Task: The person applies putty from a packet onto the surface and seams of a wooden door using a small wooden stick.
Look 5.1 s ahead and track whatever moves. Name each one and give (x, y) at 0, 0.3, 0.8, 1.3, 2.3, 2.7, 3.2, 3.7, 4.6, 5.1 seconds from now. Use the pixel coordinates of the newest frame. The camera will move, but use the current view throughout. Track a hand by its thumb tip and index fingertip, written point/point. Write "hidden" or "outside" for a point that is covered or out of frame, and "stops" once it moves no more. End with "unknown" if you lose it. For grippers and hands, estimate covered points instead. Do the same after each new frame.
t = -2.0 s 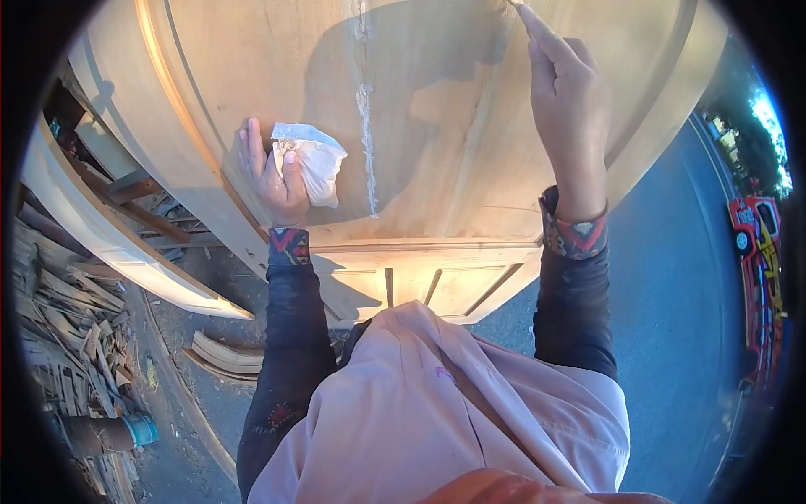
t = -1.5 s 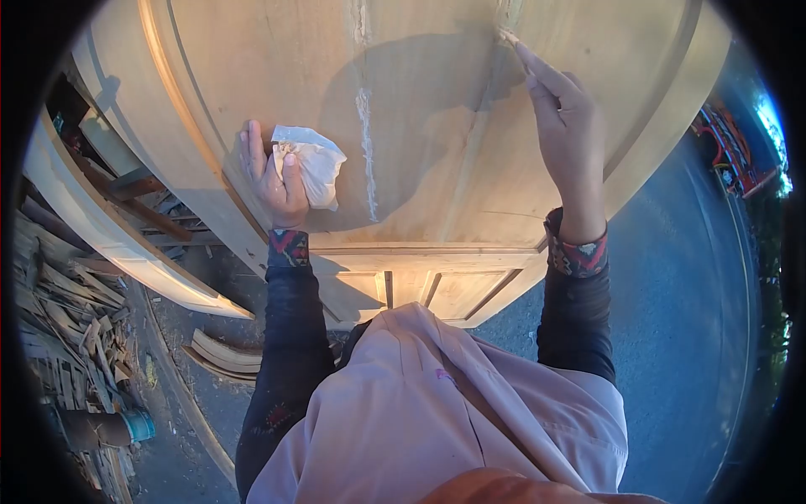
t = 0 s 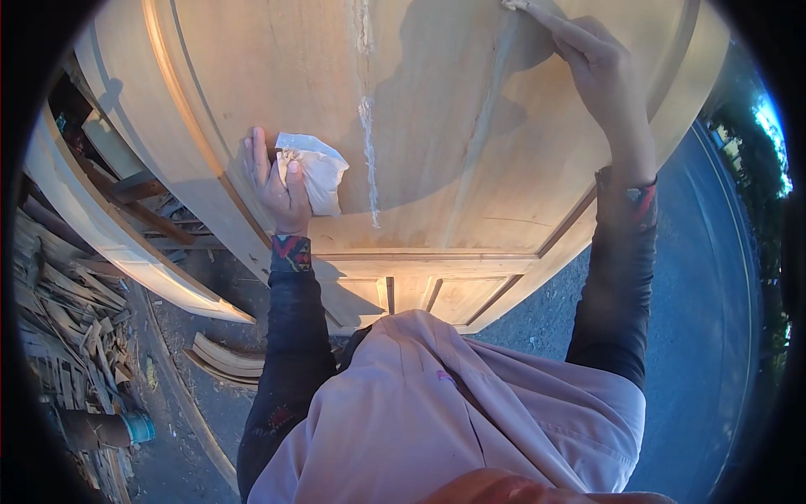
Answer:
small wooden stick: (516, 5) (518, 25) (503, 32) outside outside outside outside outside hidden hidden
left hand: (291, 162)/(288, 141) (291, 161)/(287, 141) (290, 162)/(287, 142) (289, 164)/(262, 135) (290, 165)/(266, 135) (291, 163)/(289, 146) (290, 164)/(286, 143) (291, 163)/(289, 146) (289, 164)/(271, 135) (289, 165)/(268, 134)
right hand: (559, 38)/(533, 10) (560, 54)/(534, 28) (555, 52)/(525, 30) outside (544, 8)/outside (525, 11)/outside outside (536, 31)/outside outside outside

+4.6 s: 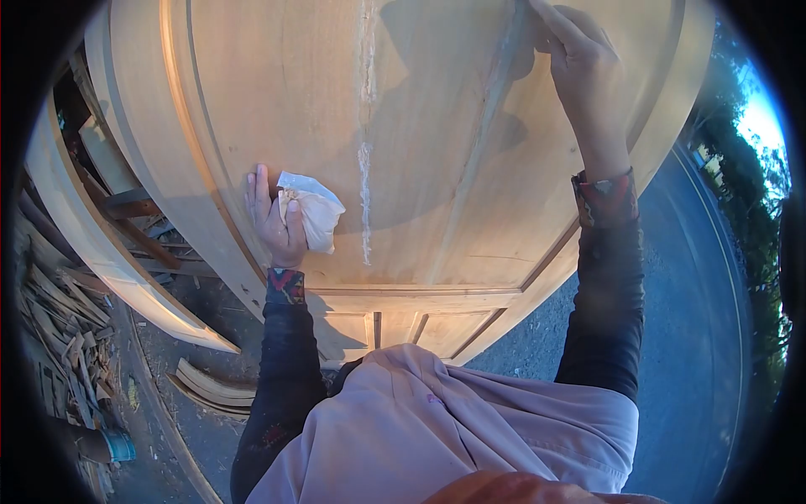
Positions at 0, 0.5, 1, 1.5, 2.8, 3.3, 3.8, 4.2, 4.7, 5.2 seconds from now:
small wooden stick: hidden hidden (528, 6) (521, 11) (519, 107) (487, 96) (497, 111) (490, 98) (479, 128) (490, 114)
left hand: (290, 202)/(273, 172) (289, 203)/(270, 171) (289, 201)/(287, 185) stops
right hand: (553, 20)/(539, 3) (561, 5)/outside (555, 26)/(538, 10) (562, 25)/(541, 12) (526, 128)/(522, 104) (493, 136)/(495, 105) (499, 149)/(501, 120) (480, 137)/(486, 110) (468, 170)/(473, 139) (497, 135)/(495, 123)

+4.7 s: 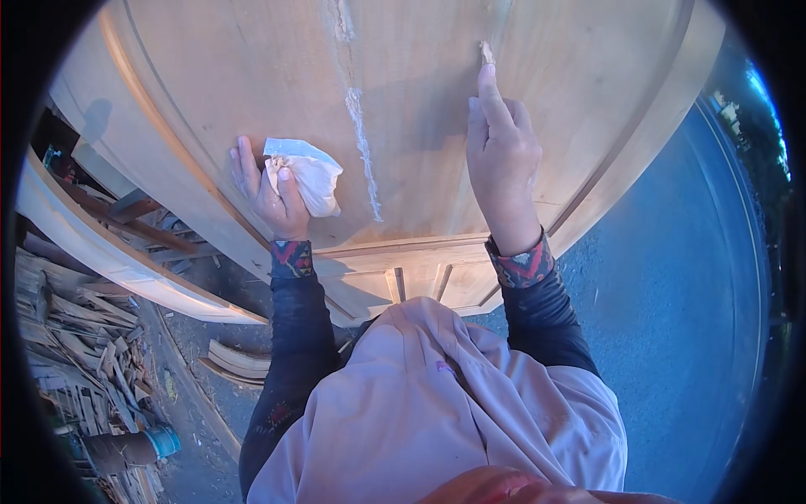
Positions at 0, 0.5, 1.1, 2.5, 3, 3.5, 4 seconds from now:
small wooden stick: (487, 57) (499, 40) (521, 42) outside outside outside hidden
right hand: (480, 106)/(482, 70) (511, 63)/(506, 49) (528, 63)/(525, 36) (513, 40)/outside (502, 60)/(494, 21) (515, 5)/outside (519, 8)/outside

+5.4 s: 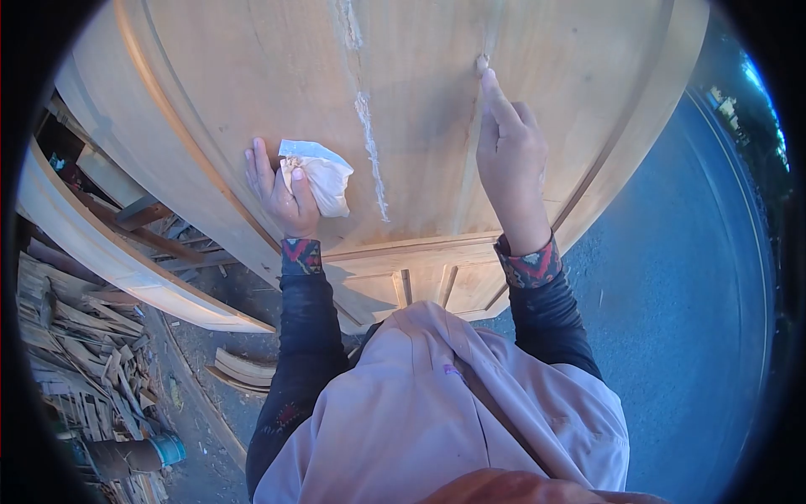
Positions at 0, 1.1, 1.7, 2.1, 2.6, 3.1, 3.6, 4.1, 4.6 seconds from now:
small wooden stick: (484, 64) hidden (483, 54) (482, 92) (482, 80) (484, 79) (509, 78) (487, 72) (480, 98)
right hand: (491, 110)/(487, 74) (496, 49)/(489, 7) (482, 95)/(480, 61) (482, 138)/(483, 102) (487, 117)/(483, 87) (486, 116)/(486, 83) (499, 118)/(509, 86) (484, 117)/(485, 83) (473, 140)/(477, 109)

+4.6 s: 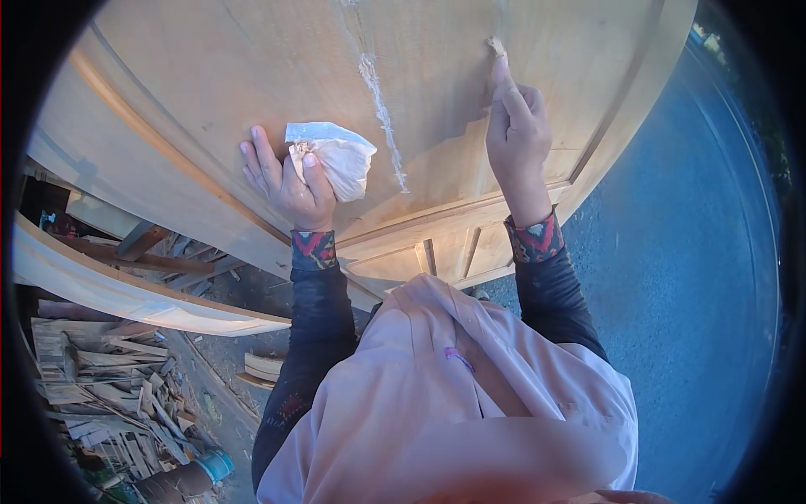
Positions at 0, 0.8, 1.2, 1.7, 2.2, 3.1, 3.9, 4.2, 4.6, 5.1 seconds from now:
white plastic putty packet: (336, 157) (337, 157) (338, 159) (434, 287) (527, 304) (546, 301) (547, 312) (533, 301) (528, 300) (523, 306)
small wooden stick: (499, 49) (499, 28) (502, 70) (513, 217) (545, 263) (562, 268) (573, 260) (568, 240) (543, 288) (534, 298)
left hand: (309, 155)/(294, 135) (308, 154)/(297, 137) (310, 156)/(297, 136) (415, 270)/(426, 267) (540, 319)/(530, 303) (549, 306)/(544, 301) (541, 300)/(541, 292) (521, 295)/(523, 289) (518, 293)/(520, 288) (513, 295)/(515, 291)
right hand: (495, 95)/(498, 61) (500, 60)/(500, 36) (503, 108)/(502, 79) (513, 242)/(510, 228) (534, 292)/(529, 285) (554, 299)/(545, 288) (551, 299)/(548, 295) (570, 267)/(564, 248) (559, 304)/(548, 285) (542, 310)/(530, 293)

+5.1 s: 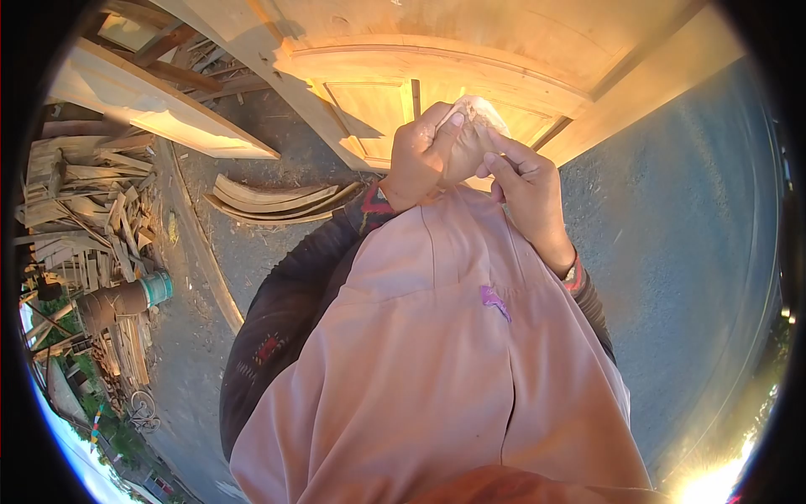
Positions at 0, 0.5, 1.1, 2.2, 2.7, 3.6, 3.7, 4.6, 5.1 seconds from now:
white plastic putty packet: (467, 141) (457, 142) (440, 152) (419, 154) (428, 163) (435, 160) (438, 154) (441, 150) (428, 142)
small wooden stick: (485, 139) (472, 141) (456, 137) (445, 122) (451, 136) (467, 143) (471, 140) (465, 141) (480, 119)
left hand: (458, 117)/(466, 121) (451, 124)/(446, 126) (430, 128)/(428, 124) (425, 121)/(435, 125) (431, 123)/(438, 135) (440, 117)/(447, 130) (443, 104)/(449, 128) (441, 113)/(455, 134) (417, 116)/(432, 123)
right hand: (489, 156)/(485, 135) (477, 153)/(468, 136) (463, 148)/(452, 135) (465, 138)/(457, 123) (476, 151)/(464, 140) (482, 161)/(469, 150) (486, 157)/(473, 143) (485, 160)/(475, 146) (492, 137)/(481, 129)

